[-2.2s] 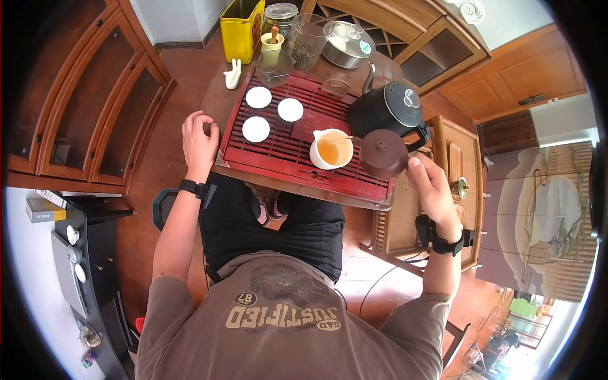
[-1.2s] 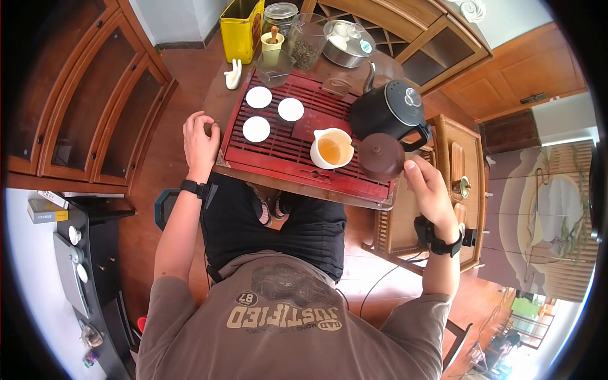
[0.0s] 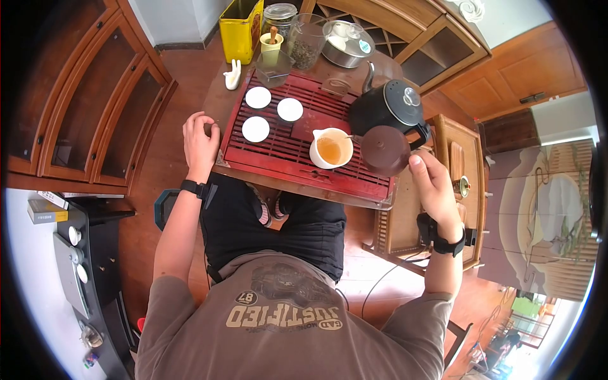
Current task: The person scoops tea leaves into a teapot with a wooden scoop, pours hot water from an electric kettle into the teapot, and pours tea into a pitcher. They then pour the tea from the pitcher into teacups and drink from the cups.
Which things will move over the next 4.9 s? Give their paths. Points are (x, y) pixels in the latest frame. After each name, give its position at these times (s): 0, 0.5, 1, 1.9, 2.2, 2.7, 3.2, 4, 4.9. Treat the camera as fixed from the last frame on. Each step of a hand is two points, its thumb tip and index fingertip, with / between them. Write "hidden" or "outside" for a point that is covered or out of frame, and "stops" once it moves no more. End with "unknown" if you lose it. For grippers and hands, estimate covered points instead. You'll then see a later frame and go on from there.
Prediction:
brown clay teapot: (385, 150) (376, 151) (390, 144) (376, 152) (385, 145) (390, 160) (379, 165) stops
white tea pitcher: (332, 148) (332, 148) (332, 148) (332, 148) (332, 148) (332, 148) (332, 148) (332, 148) (353, 146)
right hand: (411, 157)/(409, 170) (400, 156)/(406, 170) (418, 149)/(420, 166) (398, 158)/(402, 165) (415, 154)/(412, 172) (413, 176)/(405, 189) (394, 183)/(384, 190) (345, 186)/(362, 170) (332, 159)/(365, 133)

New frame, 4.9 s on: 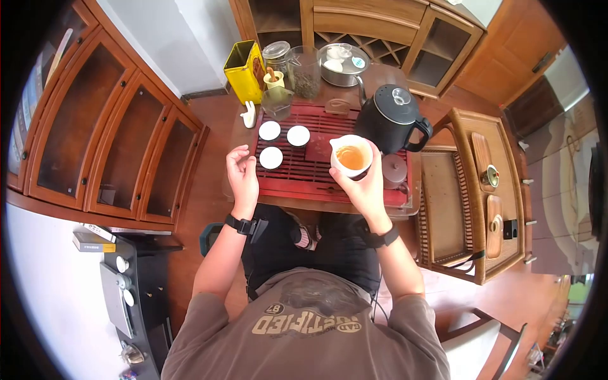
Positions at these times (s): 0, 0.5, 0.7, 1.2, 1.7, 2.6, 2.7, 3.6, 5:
white tea pitcher: (351, 156) (343, 168) stops
left hand: (252, 157)/(245, 152) (259, 160)/(253, 155) (260, 161)/(255, 156) (272, 161)/(262, 147) (283, 165)/(265, 144) (285, 169)/(272, 150) (285, 168)/(272, 149) (279, 165)/(270, 147) (296, 145)/(304, 125)
right hand: (334, 171)/(361, 141) (327, 183)/(354, 151) (325, 181)/(352, 152) unknown

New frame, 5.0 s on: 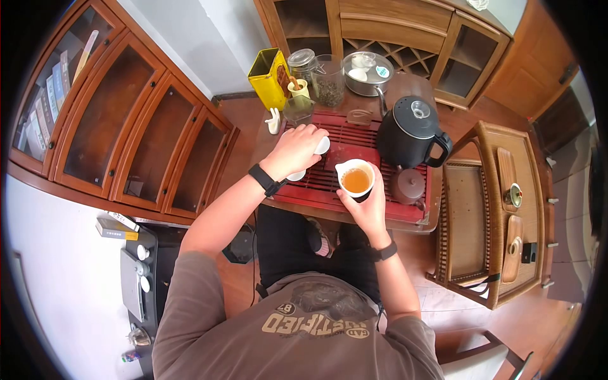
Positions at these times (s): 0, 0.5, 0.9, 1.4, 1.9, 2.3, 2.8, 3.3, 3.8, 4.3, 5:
left hand: (315, 155)/(323, 135) (313, 154)/(318, 134) (295, 147)/(294, 129) (290, 148)/(284, 130) (298, 178)/(284, 158) (301, 175)/(288, 156) (296, 170)/(288, 156) (283, 160)/(278, 157) (285, 161)/(280, 157) stops

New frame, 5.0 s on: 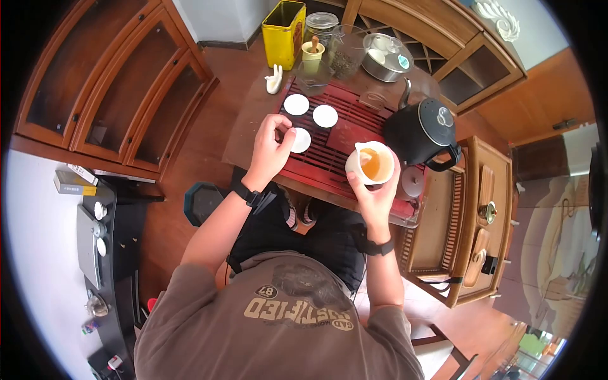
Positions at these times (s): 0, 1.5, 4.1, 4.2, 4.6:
white tea pitcher: (371, 163) (337, 146) (324, 126) stops
left hand: (293, 131)/(287, 126) (274, 123)/(280, 125) (266, 119)/(271, 130) stops
right hand: (350, 173)/(386, 150) (321, 162)/(348, 127) (324, 149)/(328, 98) stops

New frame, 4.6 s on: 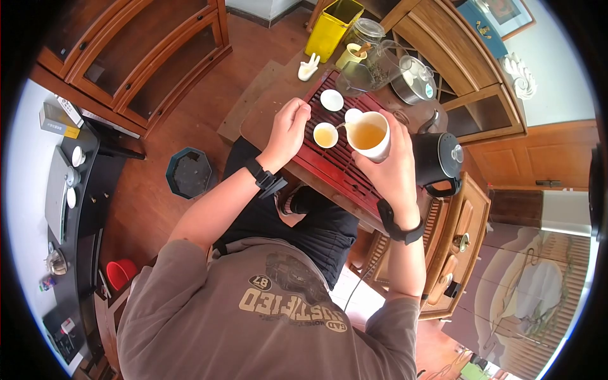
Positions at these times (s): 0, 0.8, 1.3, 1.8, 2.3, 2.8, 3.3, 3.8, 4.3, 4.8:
white tea pitcher: (369, 135) (356, 143) (363, 141) (385, 129) (392, 129) (385, 131) (387, 127) (393, 121) (380, 127) (382, 127)
right hand: (361, 154)/(382, 112) (352, 162)/(369, 122) (357, 159)/(375, 118) (363, 144)/(395, 112) (374, 133)/(405, 116) (370, 143)/(398, 116) (375, 141)/(401, 110) (381, 137)/(408, 102) (372, 143)/(394, 109) (375, 143)/(396, 107)

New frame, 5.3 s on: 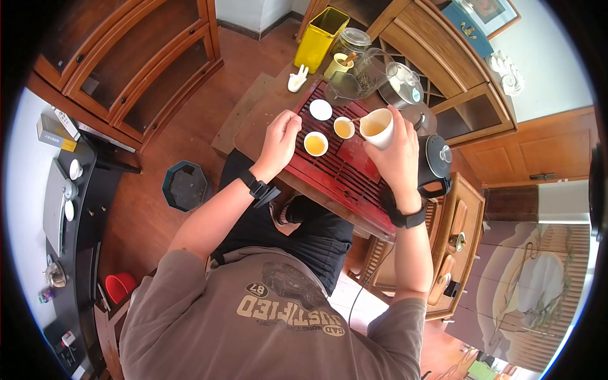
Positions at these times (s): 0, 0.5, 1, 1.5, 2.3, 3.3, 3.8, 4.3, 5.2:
white tea pitcher: (377, 127) (380, 125) (368, 130) (396, 124) (359, 119) (348, 104) (352, 99) (347, 105) (350, 98)
right hand: (370, 143)/(391, 107) (373, 141)/(394, 104) (364, 147)/(379, 111) (379, 128)/(410, 111) (351, 135)/(375, 101) (347, 122)/(358, 81) (353, 118)/(361, 75) (350, 126)/(356, 82) (355, 117)/(358, 74)

